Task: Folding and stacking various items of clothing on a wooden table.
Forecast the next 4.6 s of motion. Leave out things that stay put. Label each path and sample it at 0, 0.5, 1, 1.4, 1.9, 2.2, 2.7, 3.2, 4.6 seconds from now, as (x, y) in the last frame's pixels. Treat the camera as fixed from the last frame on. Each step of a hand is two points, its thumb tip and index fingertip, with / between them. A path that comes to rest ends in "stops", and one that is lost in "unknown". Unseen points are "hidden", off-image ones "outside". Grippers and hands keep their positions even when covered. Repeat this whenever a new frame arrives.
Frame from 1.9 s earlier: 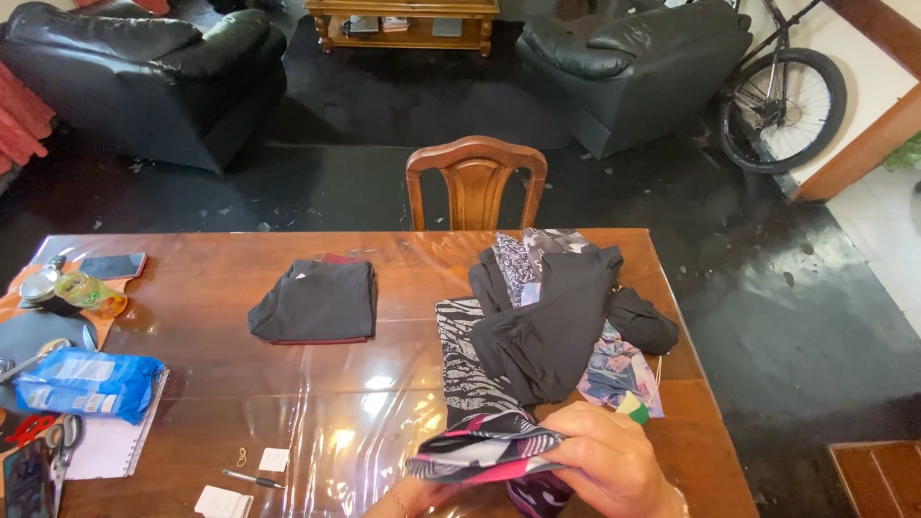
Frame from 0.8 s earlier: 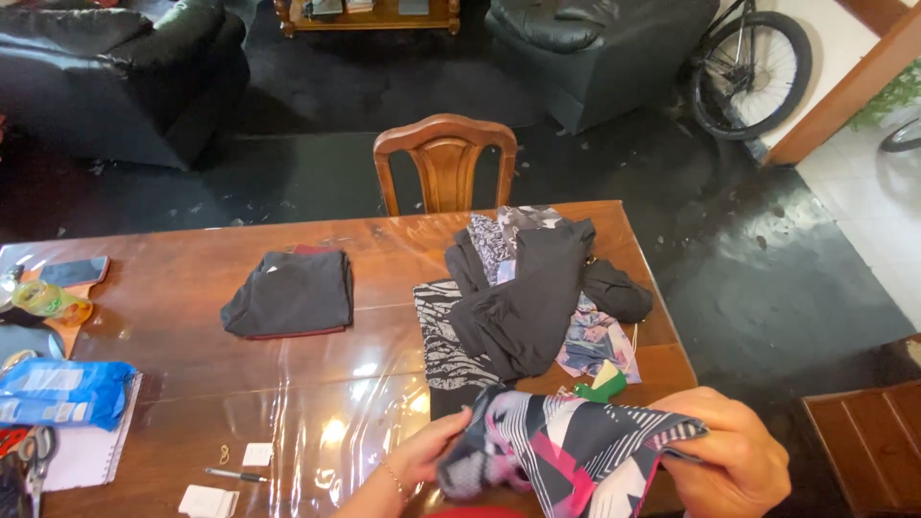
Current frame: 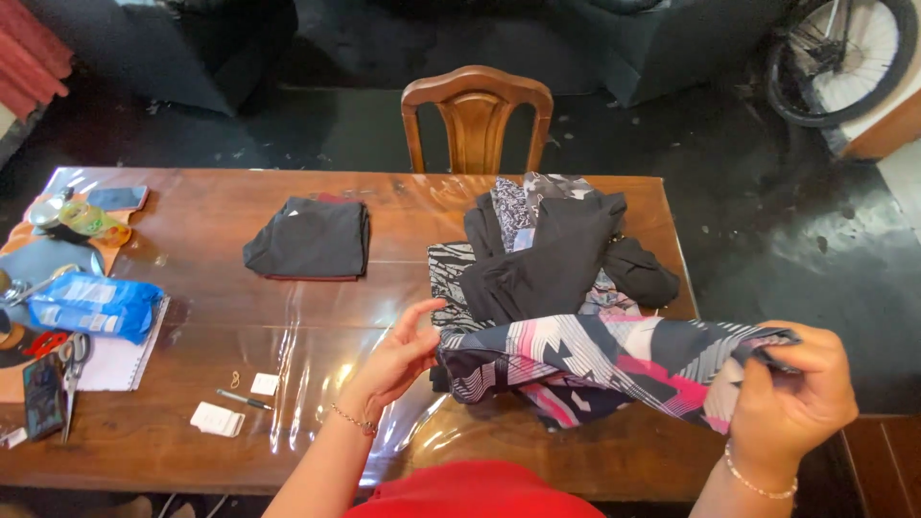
pink, black and white geometric leggings: (604, 367) (510, 420) (482, 348) (444, 314) (418, 381) (403, 419) (305, 240) (316, 232) (312, 236)
left hand: (440, 339)/(445, 314) (489, 402)/(500, 379) (440, 365)/(458, 351) (394, 318)/(392, 318) (364, 390)/(378, 372) (334, 442)/(355, 438) (255, 248)/(263, 242) (279, 257)/(284, 248) (424, 361)/(427, 351)
right hand: (755, 350)/(764, 354) (531, 392)/(539, 383) (564, 343)/(521, 340) (504, 310)/(507, 308) (472, 391)/(476, 376) (457, 447)/(458, 429) (352, 240)/(351, 234) (352, 278)/(350, 264) (450, 374)/(441, 348)

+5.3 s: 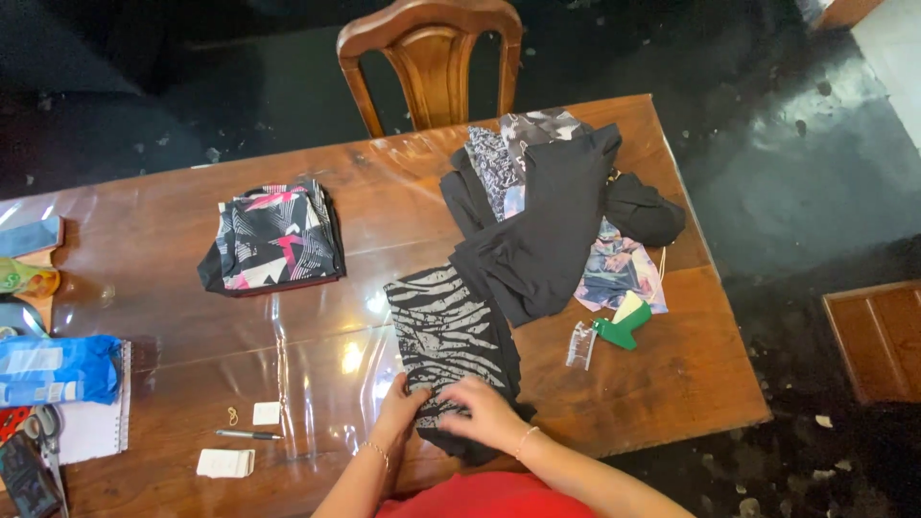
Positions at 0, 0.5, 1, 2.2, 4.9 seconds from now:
black and gray zebra-print garment: (453, 353) (447, 374) (446, 391) (449, 378) (449, 378)
left hand: (430, 387)/(423, 378) (433, 367)/(423, 368) (430, 374)/(424, 376) (407, 399)/(396, 383) (389, 401)/(363, 368)
right hand: (445, 419)/(443, 399) (461, 374)/(487, 358) (495, 392)/(500, 392) (630, 328)/(618, 321) (548, 338)/(550, 329)

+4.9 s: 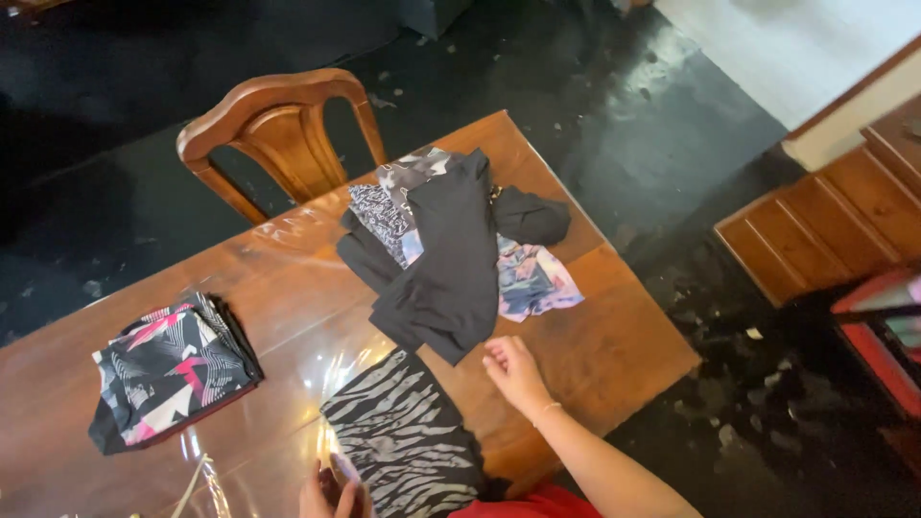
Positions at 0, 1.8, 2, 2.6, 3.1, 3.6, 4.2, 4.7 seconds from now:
black and gray zebra-print garment: (406, 439) (455, 347) (490, 356) (470, 357) (468, 361) (459, 374) (465, 393) (457, 387)
left hand: (356, 483)/(319, 459) (438, 348)/(423, 327) (485, 377)/(476, 343) (447, 404)/(439, 381) (444, 412)/(447, 403) (427, 377)/(435, 382) (450, 399)/(444, 397) (414, 410)/(415, 377)
right hand: (487, 359)/(486, 349) (472, 371)/(456, 345) (478, 390)/(452, 372) (492, 351)/(474, 339) (490, 440)/(485, 392) (482, 411)/(499, 395) (456, 396)/(480, 394) (484, 352)/(490, 360)

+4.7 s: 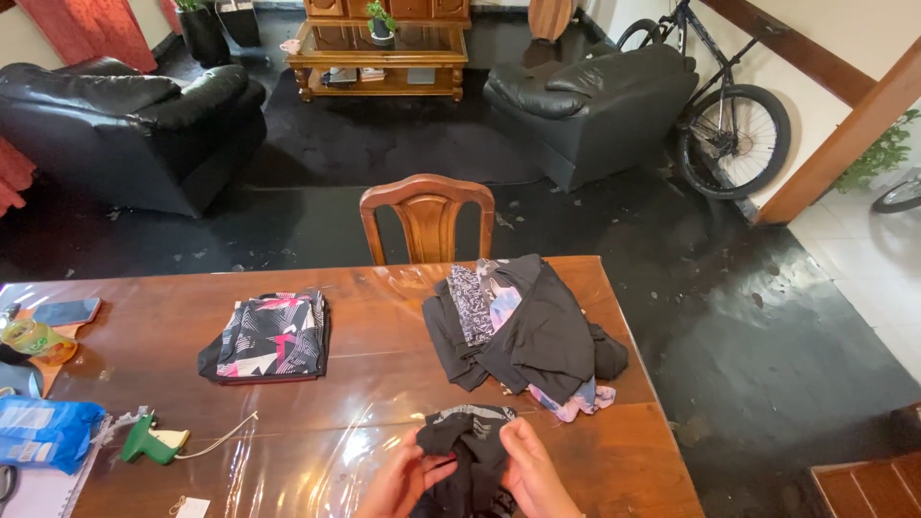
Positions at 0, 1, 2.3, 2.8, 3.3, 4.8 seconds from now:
black and gray zebra-print garment: (468, 460) (471, 467) (474, 482) (474, 482) (474, 482) (466, 482)
pile of black and patterned clothes: (524, 331) (524, 331) (524, 331) (512, 324) (515, 340) (286, 445)
left hand: (427, 451)/(439, 427) outside/(390, 495) (380, 489)/(391, 441) (458, 302)/(423, 305) (482, 317)/(477, 322) (245, 432)/(246, 406)
right hand: (503, 428)/(506, 438) (538, 404)/(539, 414) (557, 403)/(563, 404) (572, 285)/(597, 301) (538, 310)/(556, 310) (448, 493)/(462, 449)

